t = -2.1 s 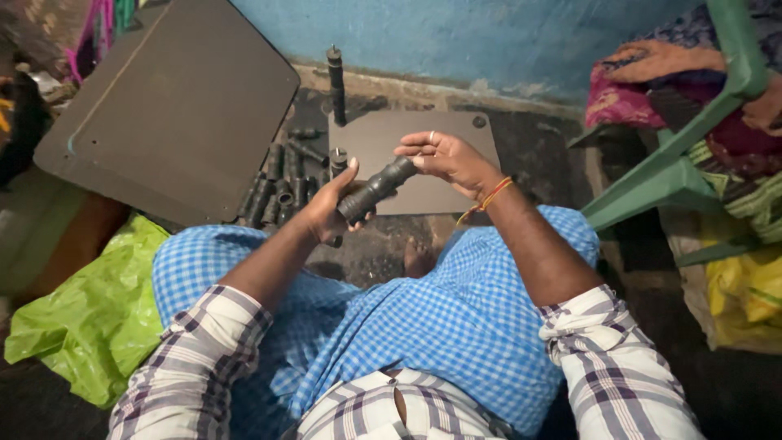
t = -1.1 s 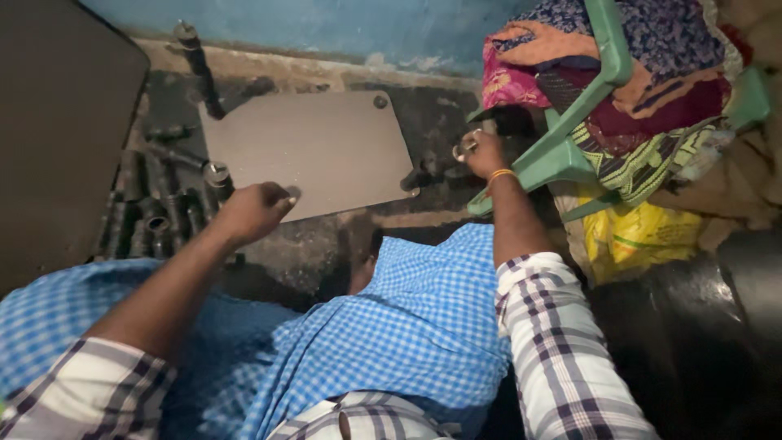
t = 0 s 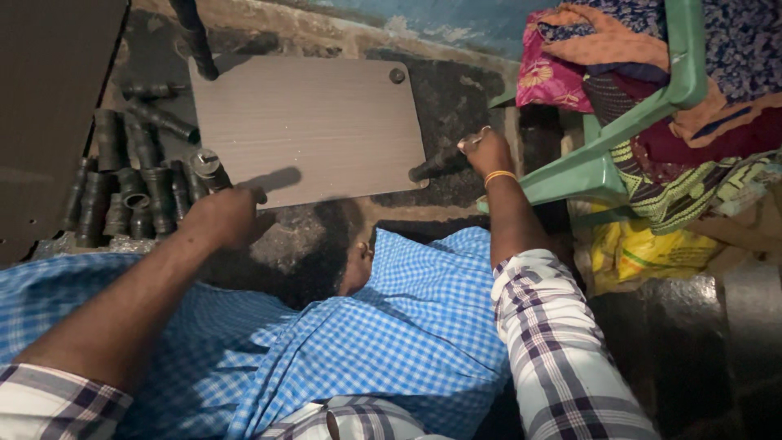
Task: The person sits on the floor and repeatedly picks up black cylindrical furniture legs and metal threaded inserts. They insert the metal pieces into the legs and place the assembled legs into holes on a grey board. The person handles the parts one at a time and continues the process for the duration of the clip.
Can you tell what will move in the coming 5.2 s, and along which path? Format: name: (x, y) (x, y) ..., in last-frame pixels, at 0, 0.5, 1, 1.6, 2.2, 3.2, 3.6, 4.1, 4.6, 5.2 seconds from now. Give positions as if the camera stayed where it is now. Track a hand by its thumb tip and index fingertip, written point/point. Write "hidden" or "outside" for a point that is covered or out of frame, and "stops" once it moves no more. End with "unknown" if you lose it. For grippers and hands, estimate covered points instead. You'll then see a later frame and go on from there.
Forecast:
black ribbed furniture leg: (462, 154) (467, 153) (446, 112) (325, 190) (267, 172) (70, 160) (97, 177) (130, 183) (153, 187) (146, 177)
left hand: (274, 217)/(257, 200) (267, 223)/(253, 207) (257, 229)/(243, 217) (258, 242)/(243, 213) (259, 204)/(241, 189) (87, 173)/(89, 181) (115, 190)/(119, 207) (142, 193)/(143, 203) (161, 194)/(144, 203) (156, 195)/(134, 197)
right hand: (462, 145)/(477, 141) (465, 145)/(480, 138) (452, 114)/(467, 101) (340, 207)/(343, 169) (306, 175)/(308, 150) (301, 206)/(297, 185) (304, 209)/(304, 189) (301, 209)/(301, 189) (300, 221)/(309, 204) (295, 218)/(297, 202)

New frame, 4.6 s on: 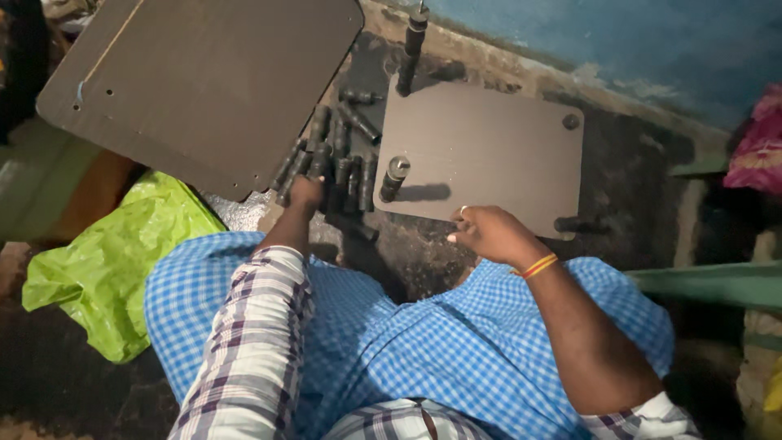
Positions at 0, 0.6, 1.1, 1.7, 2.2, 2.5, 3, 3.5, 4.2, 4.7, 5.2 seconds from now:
short black furniture leg with screw: (358, 97) (358, 97) (358, 97) (358, 97) (361, 89) (370, 68) (400, 46) (464, 170) (577, 175) (615, 199) (610, 205)
left hand: (323, 177)/(307, 180) (318, 176)/(301, 174) (315, 167)/(281, 172) (347, 101)/(331, 87) (357, 92)/(347, 85) (372, 80)/(361, 69) (402, 60)/(382, 34) (446, 167)/(443, 145) (451, 207)/(441, 183) (425, 205)/(414, 187) (416, 196)/(406, 187)
right hand: (452, 238)/(461, 224) (447, 235)/(450, 220) (448, 239)/(451, 223) (451, 258)/(446, 229) (458, 273)/(454, 248) (456, 256)/(450, 222) (471, 278)/(472, 251) (504, 209)/(504, 172) (581, 183)/(599, 163) (622, 201)/(629, 190) (615, 199)/(624, 196)

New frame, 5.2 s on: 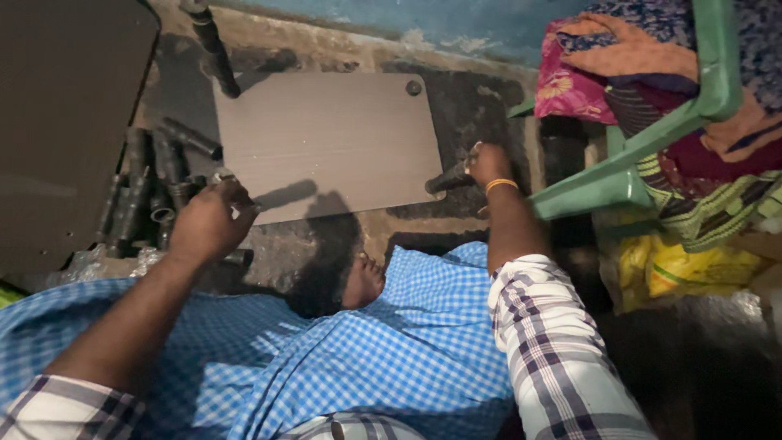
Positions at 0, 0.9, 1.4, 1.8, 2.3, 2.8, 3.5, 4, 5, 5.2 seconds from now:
short black furniture leg with screw: (468, 167) (302, 167) (235, 176) (136, 178) (206, 207) (205, 194) (197, 182) hidden hidden hidden
long black ribbed furniture leg: (111, 205) (111, 205) (111, 205) (111, 205) (111, 205) (111, 205) (111, 205) (123, 168) (99, 175) (117, 149)
left hand: (257, 208)/(245, 202) (237, 211)/(223, 174) (229, 205)/(209, 174) (147, 187)/(141, 198) (208, 221)/(183, 225) (211, 204)/(195, 213) (190, 216)/(159, 213) (139, 212)/(137, 216) (113, 203)/(94, 206) (111, 162)/(104, 158)
right hand: (470, 162)/(476, 156) (320, 173)/(320, 145) (263, 170)/(261, 147) (273, 202)/(253, 164) (253, 188)/(239, 181) (256, 185)/(243, 178) (254, 184)/(245, 173) (254, 181)/(242, 172) (256, 182)/(250, 173) (272, 186)/(267, 177)

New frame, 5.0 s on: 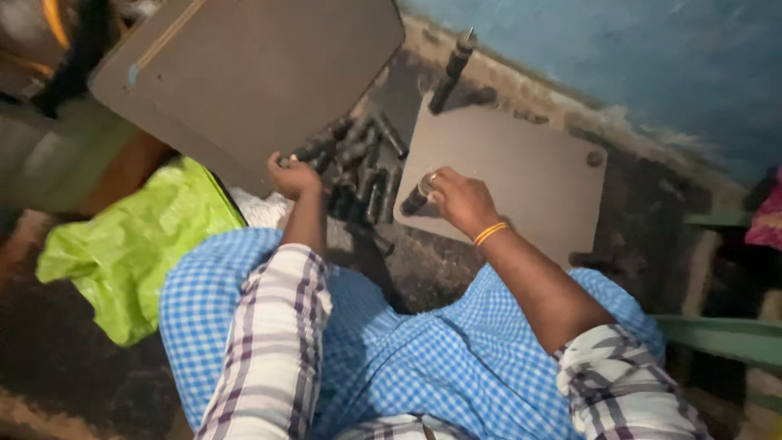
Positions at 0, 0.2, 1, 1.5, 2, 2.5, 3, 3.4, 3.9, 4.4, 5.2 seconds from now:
long black ribbed furniture leg: (315, 144) (345, 129) (441, 183) (457, 192) (468, 216) (612, 234) (639, 267) (636, 267) (630, 267) (631, 270) (620, 265)
left hand: (293, 164)/(280, 161) (316, 134)/(310, 128) (388, 179)/(370, 135) (407, 181)/(393, 133) (416, 189)/(421, 178) (413, 219)/(411, 207) (408, 202)/(406, 161) (405, 204)/(405, 168) stops
right hand: (432, 199)/(431, 189) (440, 207)/(439, 198) (475, 199)/(474, 175) (480, 210)/(471, 193) (473, 227)/(479, 206) (607, 236)/(626, 218) (637, 259)/(653, 246) (631, 264)/(642, 248) (623, 268)/(635, 253) (614, 263)/(645, 254) (612, 252)/(638, 247)

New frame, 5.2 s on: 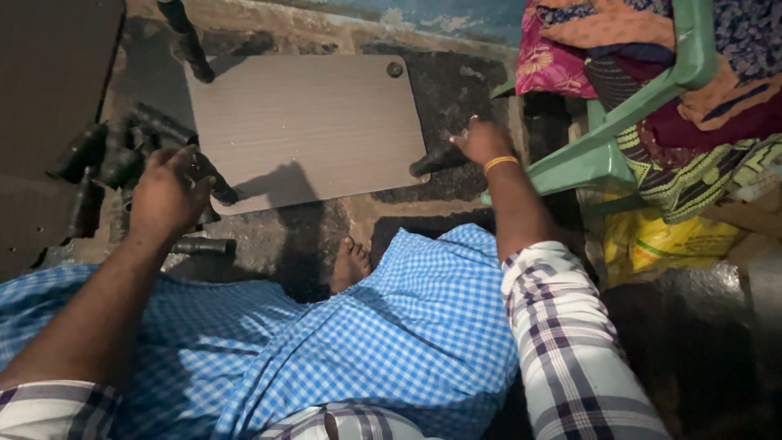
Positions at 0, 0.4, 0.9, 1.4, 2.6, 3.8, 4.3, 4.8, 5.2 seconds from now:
left hand: (211, 185)/(195, 149) (212, 184)/(195, 148) (213, 184)/(193, 148) (211, 183)/(195, 150) (210, 185)/(194, 149) (211, 186)/(197, 151) (210, 189)/(195, 151) (133, 159)/(81, 128) (136, 169)/(104, 148)
right hand: (454, 140)/(473, 126) (457, 137)/(473, 126) (459, 134)/(480, 128) (452, 131)/(477, 127) (447, 139)/(476, 122) (467, 116)/(482, 124) (460, 148)/(472, 139) (463, 142)/(477, 130) (441, 128)/(463, 108)

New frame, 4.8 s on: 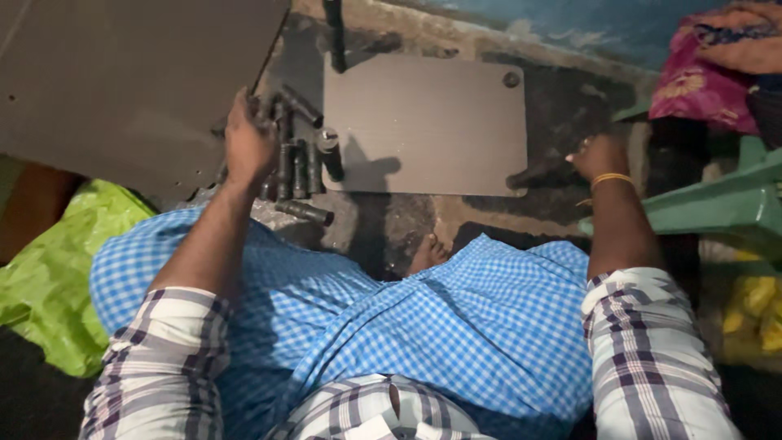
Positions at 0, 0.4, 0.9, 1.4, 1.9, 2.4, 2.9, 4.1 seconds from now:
black flared furniture leg: hidden hidden hidden (280, 169) (278, 159) (310, 110) (309, 137) (413, 121)
left hand: (273, 121)/(244, 89) (273, 130)/(254, 109) (285, 172)/(269, 151) (303, 172)/(293, 142) (298, 166)/(286, 148) (274, 95)/(283, 111) (282, 132)/(298, 146) (334, 148)/(319, 112)
right hand: (565, 158)/(582, 149) (546, 139)/(574, 123) (440, 197)/(451, 176) (431, 201)/(439, 182) (431, 194)/(441, 176) (436, 194)/(437, 170) (428, 185)/(426, 163) (431, 131)/(434, 128)

